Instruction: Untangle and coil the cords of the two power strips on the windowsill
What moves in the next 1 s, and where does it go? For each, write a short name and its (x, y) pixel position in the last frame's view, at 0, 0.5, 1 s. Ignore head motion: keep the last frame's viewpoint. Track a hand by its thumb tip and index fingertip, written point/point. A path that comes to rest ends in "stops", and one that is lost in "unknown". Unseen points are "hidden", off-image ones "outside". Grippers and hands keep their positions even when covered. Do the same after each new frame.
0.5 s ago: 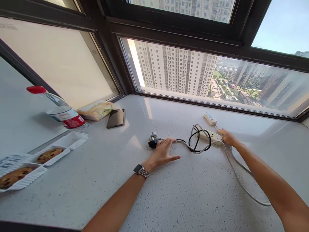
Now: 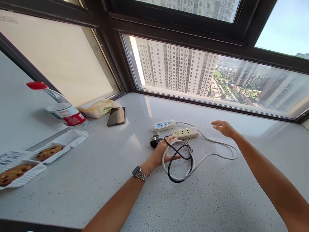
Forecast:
cream power strip: (185, 133) (185, 133) (180, 121)
tangled black and grey cords: (179, 159) (174, 156) (179, 140)
left hand: (178, 156)/(178, 141) (200, 200)/(211, 177) (188, 144)/(188, 131)
right hand: (214, 128)/(210, 125) (225, 150)/(224, 147) (229, 147)/(226, 146)

